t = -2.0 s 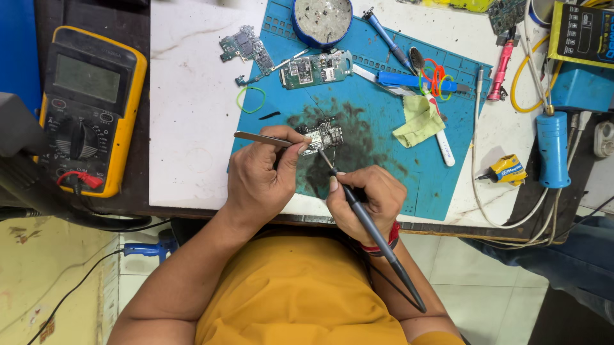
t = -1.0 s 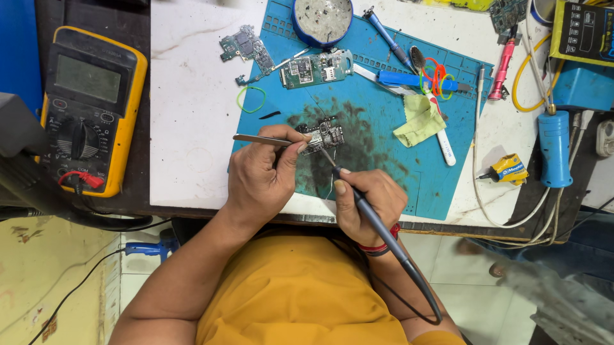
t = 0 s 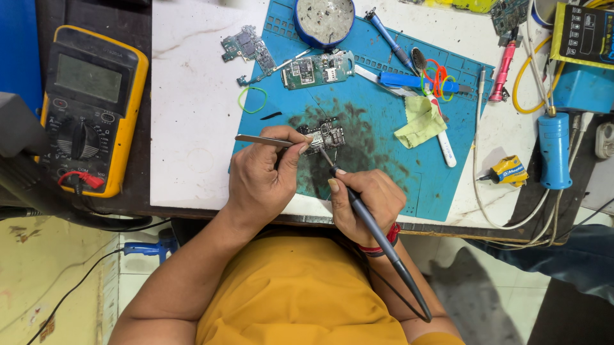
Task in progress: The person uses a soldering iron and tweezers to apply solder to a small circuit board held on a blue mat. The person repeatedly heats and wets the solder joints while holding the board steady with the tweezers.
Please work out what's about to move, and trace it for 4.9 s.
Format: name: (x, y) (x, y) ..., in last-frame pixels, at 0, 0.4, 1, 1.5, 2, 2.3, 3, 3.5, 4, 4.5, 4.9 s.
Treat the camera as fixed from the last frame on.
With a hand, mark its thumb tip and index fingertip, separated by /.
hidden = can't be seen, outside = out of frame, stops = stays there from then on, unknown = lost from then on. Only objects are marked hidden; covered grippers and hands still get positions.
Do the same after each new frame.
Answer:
grey-blue soldering iron: (371, 225) (371, 226) (371, 225) (370, 226) (371, 226) (369, 226) (383, 218) (378, 220) stops
right hand: (329, 177)/(341, 178) (330, 178)/(340, 177) (331, 177)/(342, 176) (330, 179)/(340, 179) (332, 175)/(343, 177) (332, 176)/(341, 175) (335, 173)/(350, 166) (333, 170)/(343, 170) stops

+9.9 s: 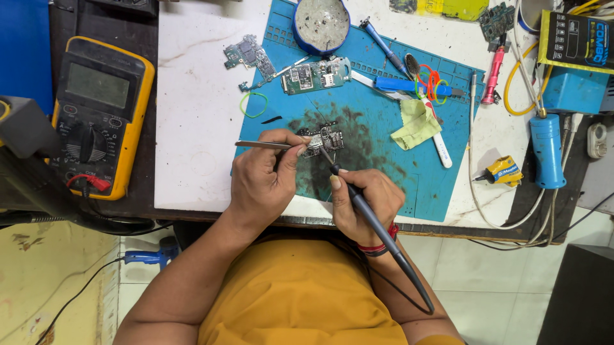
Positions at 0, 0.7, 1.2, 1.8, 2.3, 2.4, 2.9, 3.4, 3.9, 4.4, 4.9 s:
grey-blue soldering iron: (374, 222) (370, 224) (368, 225) (369, 226) (369, 228) (369, 228) (379, 233) (367, 235) stops

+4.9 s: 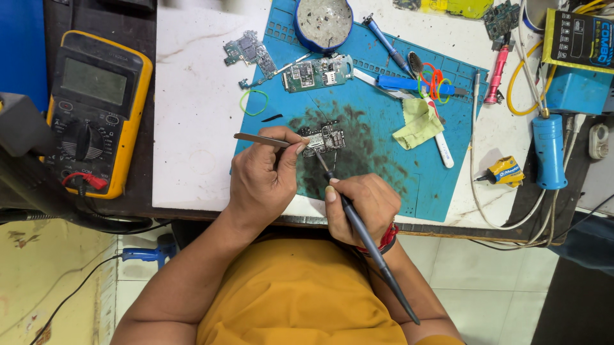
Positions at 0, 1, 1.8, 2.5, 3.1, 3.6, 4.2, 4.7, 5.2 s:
grey-blue soldering iron: (365, 235) (350, 213) (340, 182) (395, 194) (389, 214) stops
metal tweezers: (272, 141) (273, 140) (254, 143) (280, 161) (287, 159) (285, 157) (284, 157) (284, 156) (258, 154)
left hand: (301, 142)/(296, 138) (301, 141)/(296, 138) (286, 139)/(287, 133) (307, 154)/(307, 130) (312, 152)/(312, 140) (310, 150)/(310, 142) (311, 150)/(311, 142) (309, 149)/(312, 142) (296, 149)/(295, 135)
right hand: (332, 184)/(338, 183) (330, 170)/(336, 159) (329, 156)/(332, 136) (357, 161)/(364, 151) (346, 171)/(353, 170) (345, 170)/(351, 169) (344, 170)/(351, 170) (344, 169)/(350, 170) (351, 170)/(357, 168)

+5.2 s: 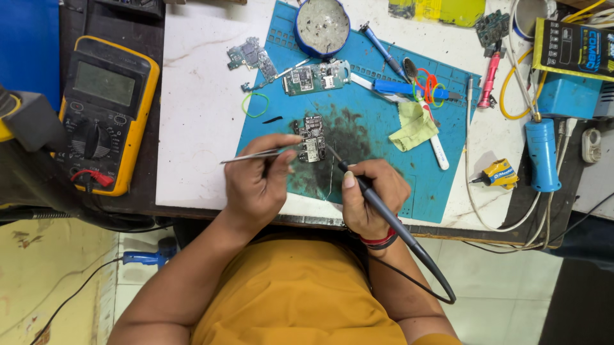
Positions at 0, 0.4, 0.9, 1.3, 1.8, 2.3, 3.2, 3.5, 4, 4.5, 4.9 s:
metal tweezers: (259, 155) (242, 179) (277, 135) stops
left hand: (295, 151)/(295, 137) (273, 170)/(269, 158) (305, 142)/(297, 134) (305, 144)/(296, 136) (305, 142)/(296, 136) stops

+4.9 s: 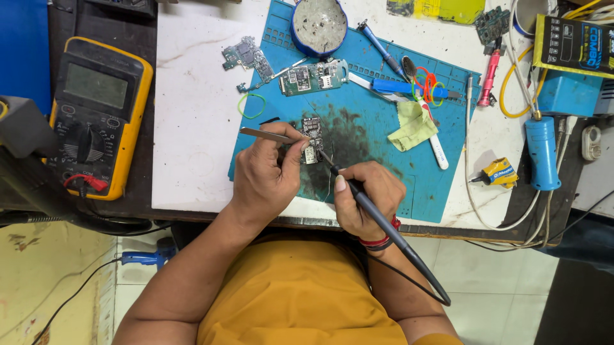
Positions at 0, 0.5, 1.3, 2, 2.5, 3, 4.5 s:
grey-blue soldering iron: (380, 219) (380, 218) (381, 220) (379, 219) (342, 181) (326, 161) (377, 207)
metal tweezers: (276, 137) (276, 138) (276, 139) (276, 138) (254, 123) (234, 100) (263, 129)
left hand: (305, 139)/(295, 134) (304, 142)/(295, 136) (304, 143)/(295, 137) (304, 142)/(295, 135) (287, 126)/(275, 116) (270, 102)/(257, 93) (294, 135)/(285, 128)
right hand: (341, 175)/(346, 175) (341, 174)/(346, 175) (342, 175)/(347, 176) (342, 174)/(347, 176) (325, 166)/(331, 133) (304, 150)/(325, 117) (346, 173)/(351, 172)

